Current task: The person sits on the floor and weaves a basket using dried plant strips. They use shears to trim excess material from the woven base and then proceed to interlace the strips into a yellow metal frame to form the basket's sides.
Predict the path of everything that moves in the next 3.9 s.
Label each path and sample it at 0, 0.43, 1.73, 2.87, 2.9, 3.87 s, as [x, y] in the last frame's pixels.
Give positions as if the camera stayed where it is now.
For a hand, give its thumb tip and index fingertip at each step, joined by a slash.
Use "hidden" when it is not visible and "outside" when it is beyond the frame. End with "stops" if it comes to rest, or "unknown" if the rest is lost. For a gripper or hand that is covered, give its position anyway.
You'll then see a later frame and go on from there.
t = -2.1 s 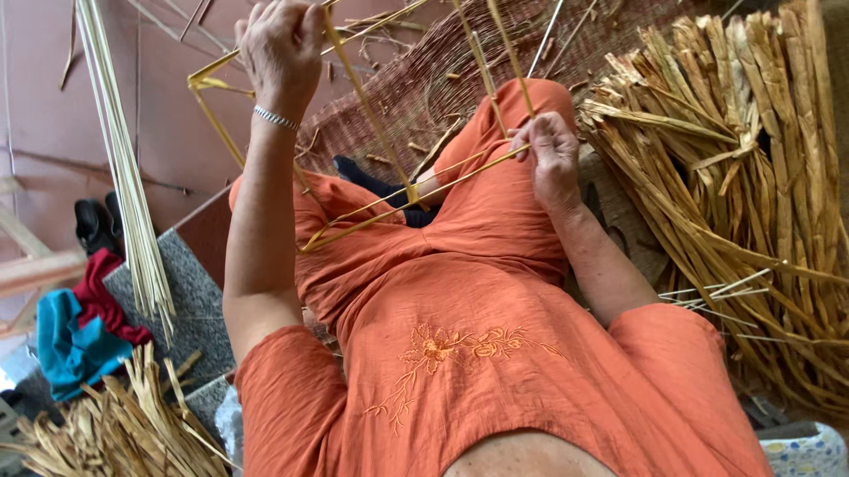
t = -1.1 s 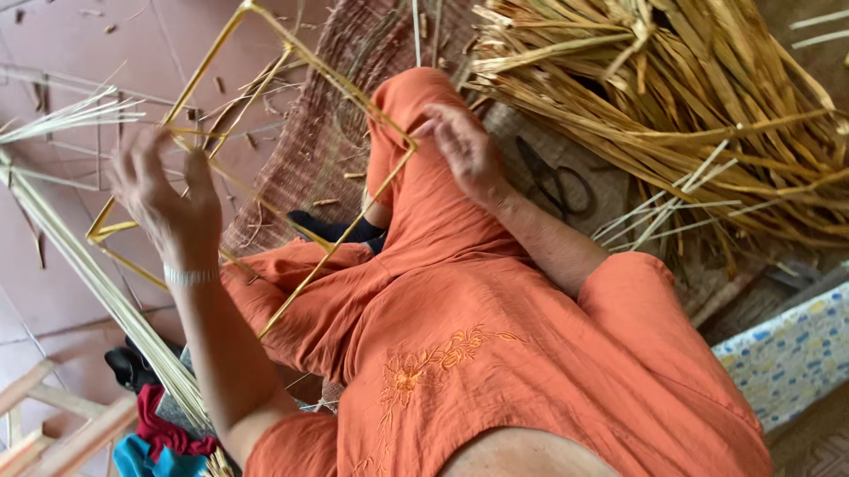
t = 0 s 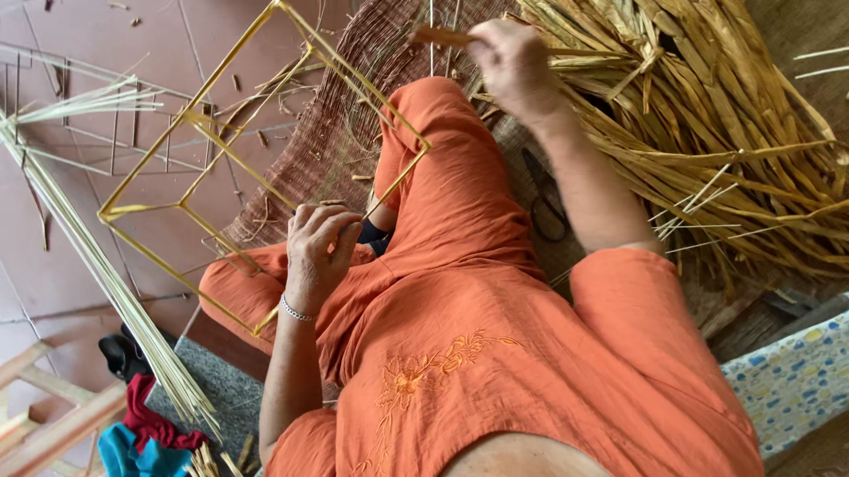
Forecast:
flat dried plant strip: [557, 56] [546, 65] [350, 134] [317, 74] [327, 73] [377, 141]
left hand: [356, 226]/[355, 220] [339, 214]/[319, 197] [296, 154]/[277, 138] [209, 157]/[228, 147] [199, 163]/[217, 153] [152, 199]/[117, 189]
right hand: [481, 35]/[479, 39] [378, 84]/[373, 84] [358, 123]/[355, 105] outside outside unknown

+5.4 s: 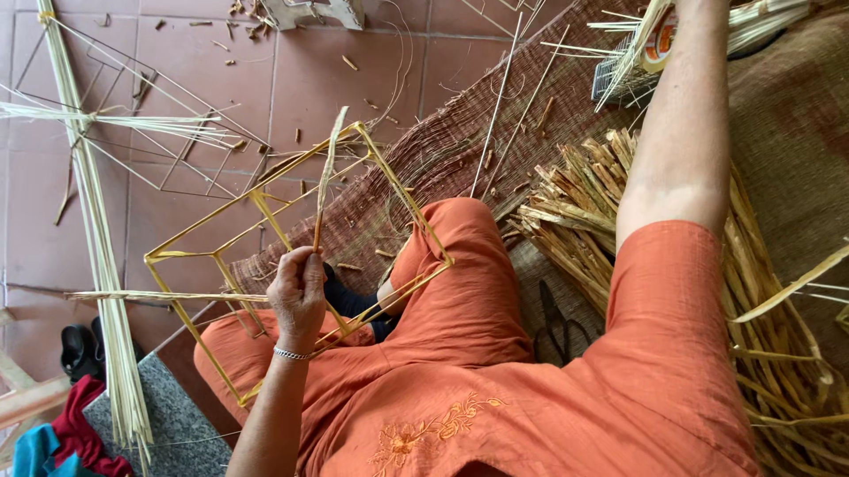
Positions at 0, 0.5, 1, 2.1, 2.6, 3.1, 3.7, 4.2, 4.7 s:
yellow metal frame: [299, 258] [299, 258] [299, 258] [299, 258] [299, 258] [299, 258] [299, 258] [299, 258] [302, 276]
flat dried plant strip: [316, 252] [322, 244] [271, 300] [229, 302] [260, 315] [294, 271] [348, 325] [385, 363] [302, 355]
tied bundle of thin white sticks: [643, 40] [627, 85] [594, 177] [591, 231] [557, 266] stops
thin white stick: hidden hidden hidden hidden [312, 268] [257, 286] outside [247, 394] [240, 383]
left hand: [316, 256]/[314, 252] [322, 250]/[319, 247] [304, 248]/[306, 238] [167, 273]/[193, 263] [218, 268]/[239, 261] [324, 311]/[334, 303] [88, 441]/[109, 424] [222, 357]/[236, 346] [241, 361]/[249, 347]

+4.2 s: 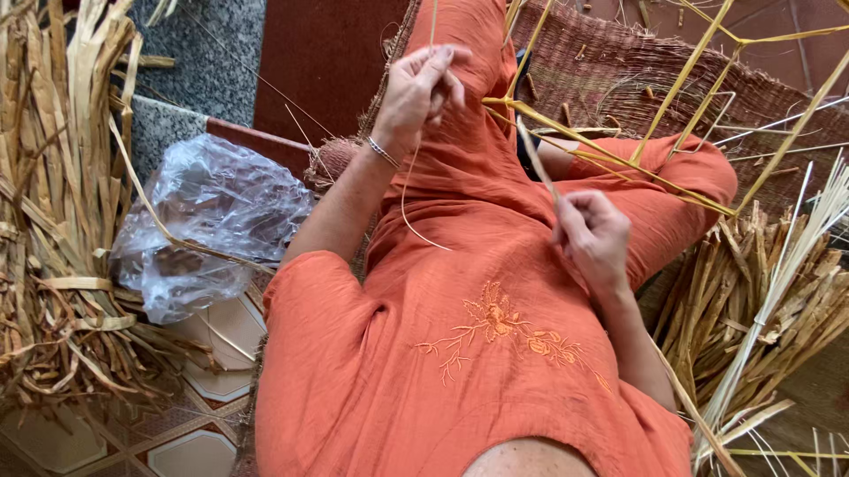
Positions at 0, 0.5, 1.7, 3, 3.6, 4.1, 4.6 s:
yellow metal frame: [670, 99] [658, 87] [690, 95] [663, 106] [657, 106] [670, 98] [677, 108]
flat dried plant strip: [570, 232] [520, 144] [586, 74] [668, 65] [503, 183] [718, 103] [626, 88]
thin white stick: [422, 113] [443, 100] [418, 226] [513, 111] [502, 80] [426, 224] [607, 163]
left hand: [446, 52]/[465, 57] [475, 83]/[488, 77] [514, 124]/[525, 93] [514, 127]/[516, 119] [504, 110]/[523, 91] [514, 109]/[510, 99] [516, 122]/[537, 115]
right hand: [560, 199]/[557, 202] [529, 158]/[525, 151] [604, 51]/[609, 52] [523, 161]/[547, 115] [485, 223]/[480, 231] [833, 127]/[775, 139] [837, 24]/[784, 65]

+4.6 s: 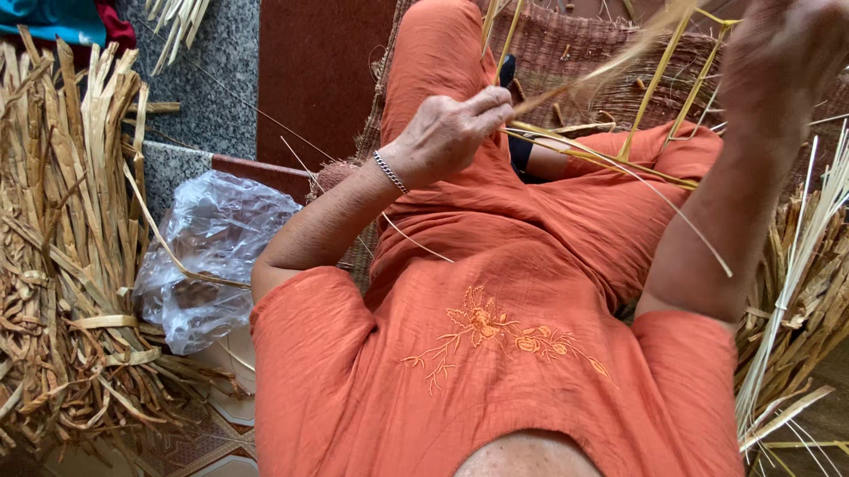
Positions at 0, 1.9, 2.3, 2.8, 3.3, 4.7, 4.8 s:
yellow metal frame: [650, 86] [640, 97] [640, 97] [642, 104] [651, 96] [637, 123] [646, 119]
flat dried plant strip: [597, 73] [503, 148] [505, 147] [497, 163] [546, 155] [580, 125] [583, 123]
thin white stick: [584, 152] [557, 99] [546, 127] [545, 56] [549, 47] [522, 80] [522, 82]
left hand: [487, 122]/[507, 112] [525, 4]/[531, 20] [533, 13]/[541, 32] [525, 100]/[522, 100] [538, 91]/[536, 87] [511, 112]/[527, 109] [512, 111]/[528, 108]
right hand: outside/[756, 27] [505, 176]/[503, 173] [502, 176]/[497, 173] [496, 183]/[490, 195] [563, 187]/[551, 194] unknown

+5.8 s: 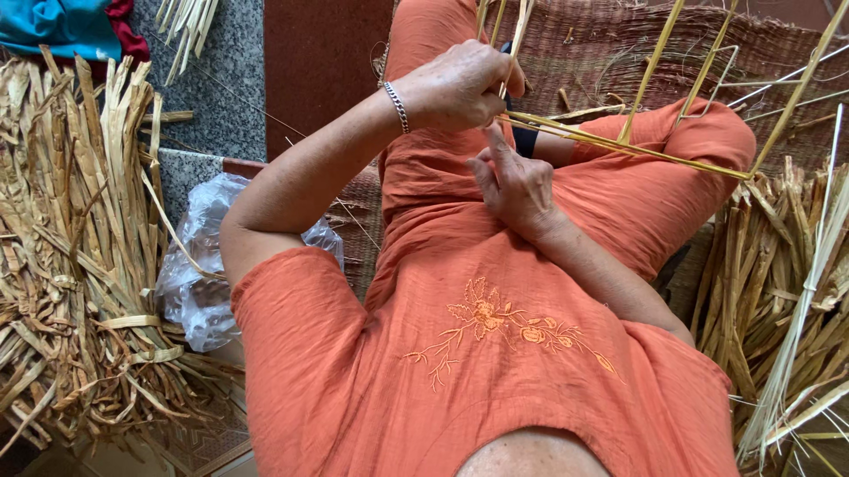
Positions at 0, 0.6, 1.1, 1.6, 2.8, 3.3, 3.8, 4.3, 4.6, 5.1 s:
yellow metal frame: [643, 80] [649, 82] [653, 89] [655, 85] [659, 88] [649, 86] [670, 84] [652, 91] [659, 95] [645, 88]
flat dried plant strip: [511, 80] [533, 166] [711, 64] [577, 48] [634, 63] [511, 138] [605, 90] [604, 54] [526, 94] [505, 106]
thin white stick: [521, 33] [510, 47] [539, 36] [642, 79] [564, 46] [537, 43] [554, 31] [509, 160] [510, 151] [547, 47]
left hand: [493, 96]/[513, 89] [506, 108]/[527, 78] [507, 117]/[512, 90] [513, 120]/[507, 117] [517, 122]/[526, 113] [506, 124]/[517, 112] [523, 122]/[529, 90] [523, 122]/[519, 120] [531, 102]/[526, 109] [484, 129]/[509, 112]
right hand: [471, 162]/[488, 115] [578, 172]/[562, 199] outside/[810, 66] [724, 14]/outside outside [507, 158]/[516, 137] [702, 83]/[660, 98] [683, 30]/[666, 45] [524, 147]/[527, 131] [488, 155]/[489, 158]

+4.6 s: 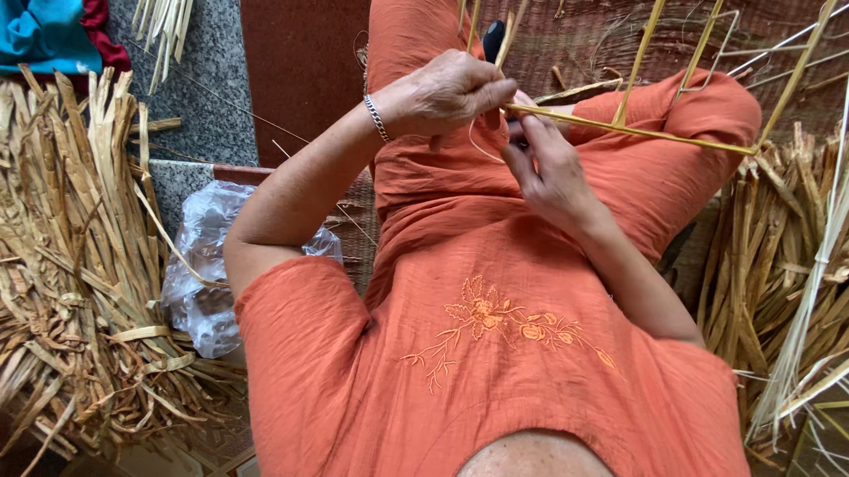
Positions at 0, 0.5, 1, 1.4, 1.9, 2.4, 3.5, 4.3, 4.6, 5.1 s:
yellow metal frame: [637, 66] [620, 61] [661, 29] [689, 24] [641, 46] [641, 46] [641, 46] [641, 46] [631, 52] [621, 75]
flat dried plant strip: [508, 80] [488, 94] [521, 93] [521, 93] [521, 93] [521, 93] [521, 93] [523, 108] [532, 110] [638, 82]
tied bundle of thin white sticks: [809, 278] [809, 278] [809, 278] [817, 312] outside [832, 210] [800, 181] stops
thin white stick: [484, 146] [507, 35] outside outside outside outside outside outside [479, 109] [480, 115]
thin white stick: hidden hidden hidden hidden hidden [719, 102] [555, 66] [510, 88] [519, 28] [499, 71]
left hand: [507, 90]/[505, 97] [464, 124]/[485, 103] [484, 97]/[497, 86] [513, 105]/[526, 85] [682, 123]/[696, 102] outside outside [507, 14]/[507, 1] [511, 60]/[502, 50] [500, 88]/[495, 69]
right hand: [507, 136]/[509, 119] [473, 148]/[474, 151] [739, 180]/[729, 178] [811, 245]/[810, 245] [802, 201]/[787, 209] [806, 221]/[800, 221] [578, 153]/[574, 147] [506, 156]/[511, 142] [537, 164]/[532, 168] [593, 34]/[573, 44]

